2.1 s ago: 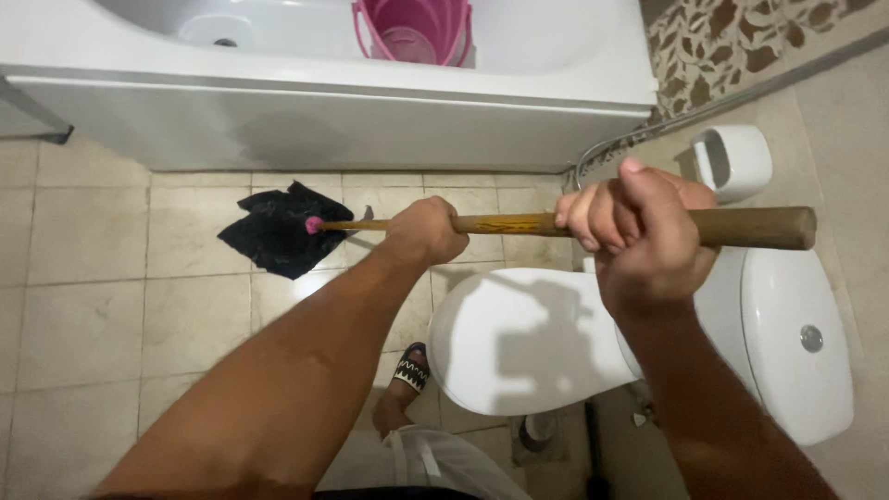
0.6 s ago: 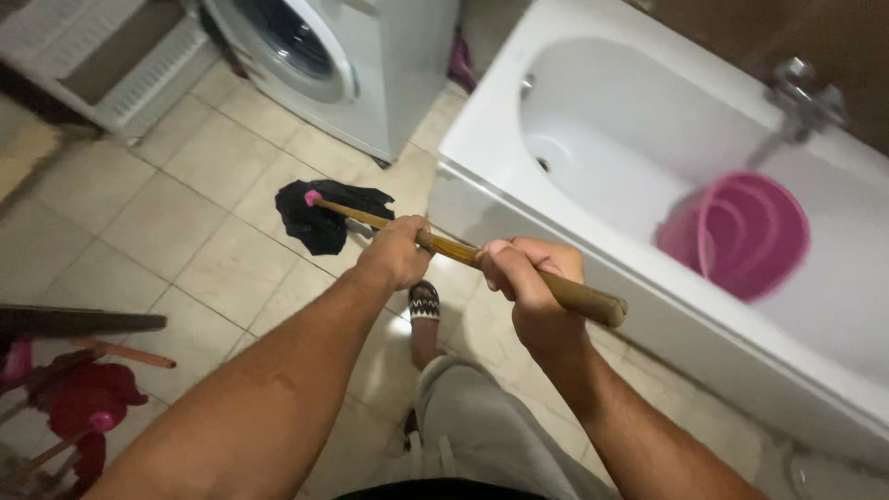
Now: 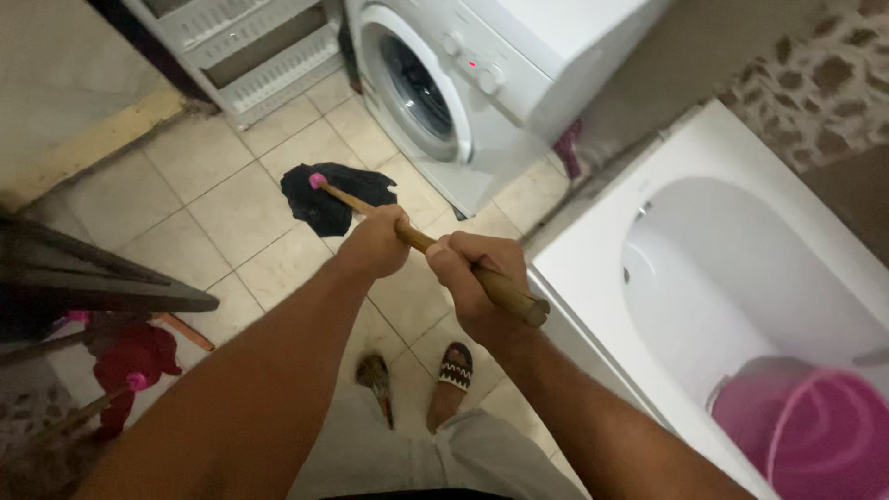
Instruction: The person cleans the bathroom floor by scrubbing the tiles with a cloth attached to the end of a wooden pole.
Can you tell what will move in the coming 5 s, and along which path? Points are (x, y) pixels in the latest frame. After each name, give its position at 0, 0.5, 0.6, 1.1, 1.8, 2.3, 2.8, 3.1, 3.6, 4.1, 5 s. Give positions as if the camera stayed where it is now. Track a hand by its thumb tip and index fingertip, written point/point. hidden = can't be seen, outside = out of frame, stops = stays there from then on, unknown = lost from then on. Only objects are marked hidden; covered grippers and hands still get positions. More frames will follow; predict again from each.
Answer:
wooden pole mop with black cloth: (410, 235) (281, 149) (250, 135) (141, 140) (215, 174) (352, 214) (366, 236) (263, 225) (99, 204) (104, 211) (490, 204)
left hand: (408, 232)/(406, 225) (298, 167)/(294, 162) (271, 154)/(268, 150) (171, 159)/(170, 154) (265, 194)/(253, 198) (383, 223)/(372, 226) (383, 247)/(367, 251) (299, 241)/(286, 236) (174, 220)/(147, 208) (173, 224)/(155, 220) (495, 195)/(477, 208)
right hand: (437, 249)/(445, 283) (290, 120)/(296, 150) (252, 102)/(266, 136) (108, 114)/(137, 138) (185, 135)/(230, 166) (366, 164)/(410, 214) (404, 217)/(441, 253) (247, 217)/(283, 236) (27, 206)/(67, 210) (52, 216)/(86, 214) (551, 201)/(571, 249)

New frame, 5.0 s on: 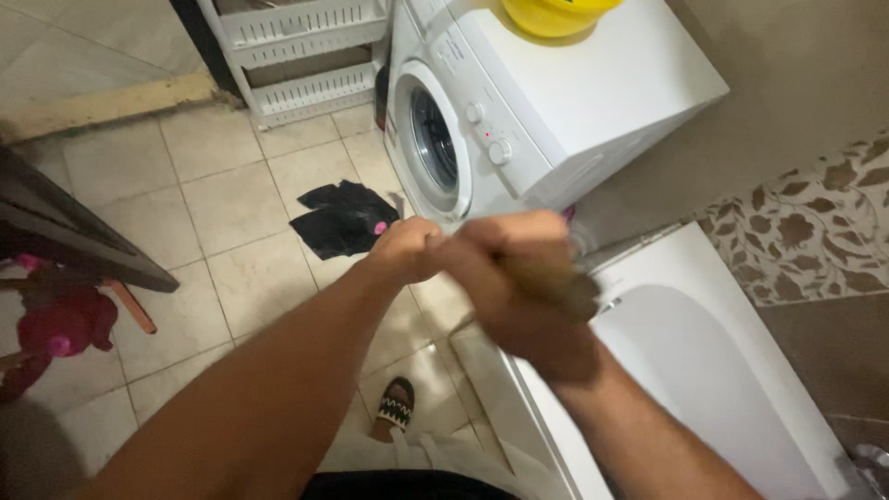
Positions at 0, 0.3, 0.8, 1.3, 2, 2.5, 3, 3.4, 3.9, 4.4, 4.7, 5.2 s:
wooden pole mop with black cloth: (433, 247) (412, 274) (203, 420) outside (374, 497) outside (329, 491) (234, 498) (328, 472) (552, 450) (614, 484) outside
left hand: (451, 246)/(434, 252) (419, 281)/(416, 281) (242, 403)/(248, 398) (143, 493)/(133, 486) (380, 445)/(374, 444) (495, 451)/(482, 442) (336, 450)/(333, 443) (255, 458)/(244, 461) (339, 432)/(328, 426) (531, 408)/(520, 408) (583, 440)/(574, 431) (434, 490)/(424, 467)
right hand: (439, 245)/(447, 281) (479, 239)/(498, 295) (231, 405)/(254, 464) outside outside outside outside outside outside outside outside outside

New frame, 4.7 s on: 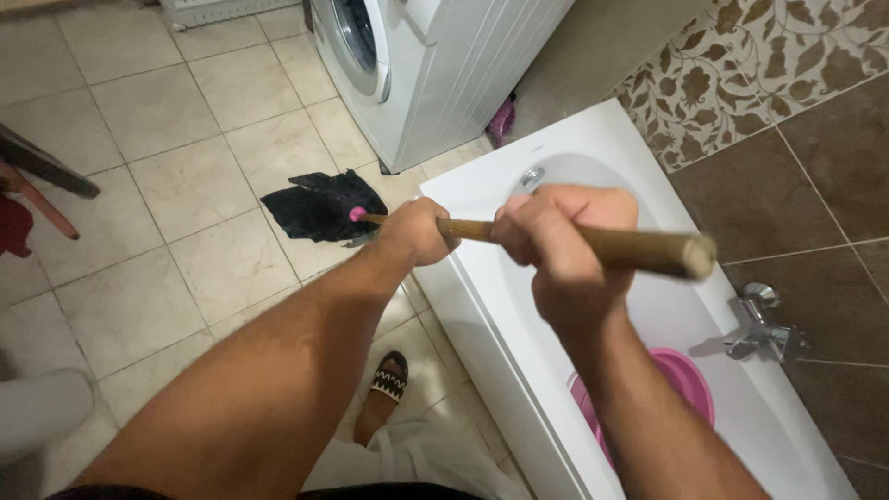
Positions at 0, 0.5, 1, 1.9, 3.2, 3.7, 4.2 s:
wooden pole mop with black cloth: (450, 228) (243, 274) (25, 440) (408, 336) outside outside (359, 430)
left hand: (452, 241)/(447, 238) (294, 273)/(290, 262) (114, 411)/(110, 399) (399, 314)/(396, 320) outside outside (361, 383)/(356, 390)
right hand: (530, 200)/(539, 260) (271, 196)/(312, 265) outside/(43, 411) (527, 313)/(561, 364) outside outside (435, 407)/(486, 443)

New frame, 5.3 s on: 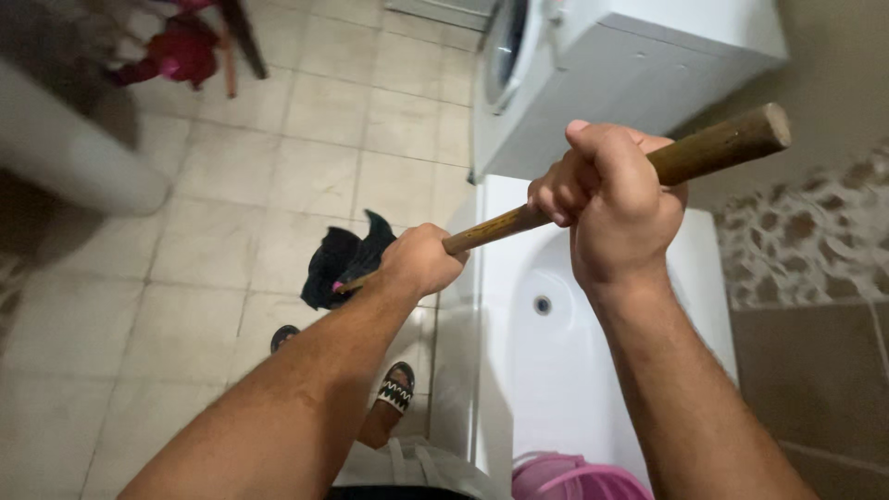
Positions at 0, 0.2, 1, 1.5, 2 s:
wooden pole mop with black cloth: (456, 243) (357, 246) (31, 455) (48, 402) (207, 304)
left hand: (462, 255)/(455, 265) (378, 254)/(373, 259) (103, 433)/(96, 443) (126, 375)/(134, 385) (256, 295)/(257, 299)
right hand: (588, 128)/(596, 199) (435, 125)/(445, 187) outside/(8, 451) outside/(10, 401) (111, 325)/(204, 355)

